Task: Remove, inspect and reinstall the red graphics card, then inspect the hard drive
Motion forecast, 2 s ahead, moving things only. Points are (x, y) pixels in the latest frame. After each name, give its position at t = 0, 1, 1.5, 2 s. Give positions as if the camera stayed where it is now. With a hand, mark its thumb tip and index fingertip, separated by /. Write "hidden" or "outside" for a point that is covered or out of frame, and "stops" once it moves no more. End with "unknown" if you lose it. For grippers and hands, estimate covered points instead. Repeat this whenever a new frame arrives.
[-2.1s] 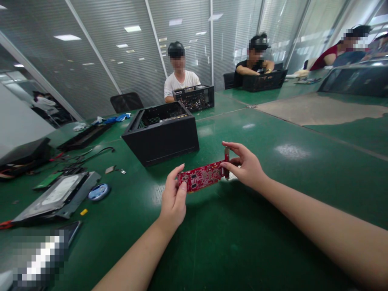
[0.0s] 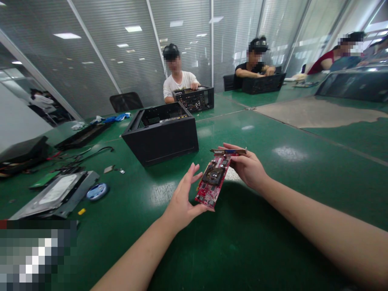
red graphics card: (214, 179) (201, 177) (203, 169) (234, 127)
left hand: (214, 211)/(192, 165) (179, 174)/(180, 173) (188, 152)/(187, 156) (173, 136)/(158, 127)
right hand: (232, 158)/(224, 146) (225, 160)/(218, 152) (225, 156)/(222, 158) (247, 141)/(250, 141)

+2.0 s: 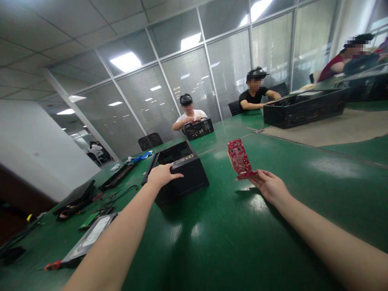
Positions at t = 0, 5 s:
red graphics card: (240, 159) (191, 196)
right hand: (257, 173)/(260, 172) (199, 189)/(196, 188)

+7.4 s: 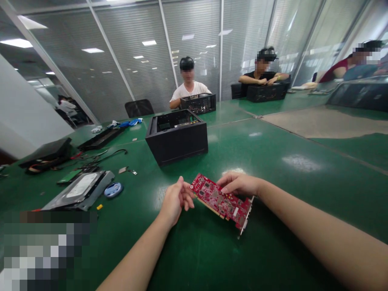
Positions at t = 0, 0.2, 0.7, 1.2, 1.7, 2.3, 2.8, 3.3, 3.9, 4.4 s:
red graphics card: (222, 191) (221, 200) (206, 193) (198, 178) stops
left hand: (185, 179)/(193, 190) (193, 184)/(196, 192) (185, 182)/(188, 187) (178, 178)/(182, 180) (180, 181)/(179, 182) (176, 178)/(178, 182) (177, 180)/(178, 183) (180, 181)/(180, 182) (181, 182)/(180, 182) (176, 181)/(178, 182)

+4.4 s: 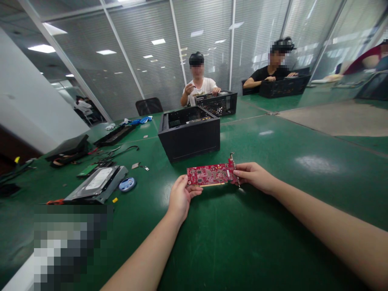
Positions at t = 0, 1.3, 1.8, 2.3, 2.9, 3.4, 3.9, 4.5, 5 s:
right hand: (234, 173)/(229, 175) (234, 172)/(229, 174) (234, 172)/(229, 173) (236, 169)/(229, 164) (235, 169)/(229, 165) (235, 169)/(229, 165) (236, 169)/(230, 165) stops

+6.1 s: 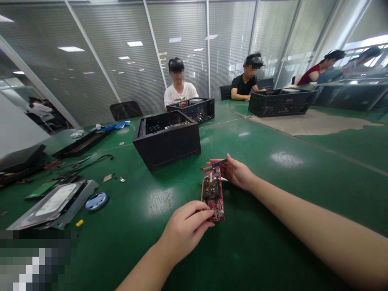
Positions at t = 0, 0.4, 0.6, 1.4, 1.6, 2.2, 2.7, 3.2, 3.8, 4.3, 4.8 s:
red graphics card: (213, 192) (213, 191) (206, 178) (191, 180) (191, 181) (191, 180) (192, 178) stops
left hand: (209, 223)/(216, 215) (208, 219)/(215, 211) (190, 198)/(192, 193) (175, 188)/(174, 184) (175, 188)/(174, 184) (173, 188)/(173, 182) (174, 188)/(173, 180) (175, 187)/(172, 179) (174, 186)/(175, 181) (175, 188)/(177, 181) (175, 188)/(174, 178)
right hand: (226, 154)/(212, 162) (227, 154)/(213, 161) (225, 157)/(216, 162) (214, 177)/(210, 169) (213, 179)/(208, 173) (214, 179)/(211, 173) (215, 175)/(212, 171) (216, 175)/(212, 170) (216, 174)/(213, 170) (216, 173)/(214, 167) (216, 173)/(213, 166)

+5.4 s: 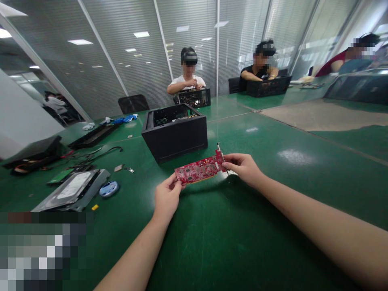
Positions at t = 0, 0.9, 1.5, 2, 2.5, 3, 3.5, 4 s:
red graphics card: (199, 171) (200, 171) (200, 170) (219, 180) (225, 193) (230, 200) (228, 202) (217, 198)
left hand: (183, 180)/(182, 170) (182, 179)/(180, 171) (180, 179)/(181, 172) (211, 211)/(223, 200) (222, 227)/(213, 186) (227, 225)/(217, 188) (223, 218)/(218, 195) (209, 202)/(204, 185)
right hand: (223, 166)/(220, 161) (224, 166)/(221, 161) (224, 165)/(221, 159) (233, 149)/(219, 154) (240, 147)/(222, 151) (236, 152)/(221, 158) (236, 153)/(218, 160) (232, 163)/(224, 146)

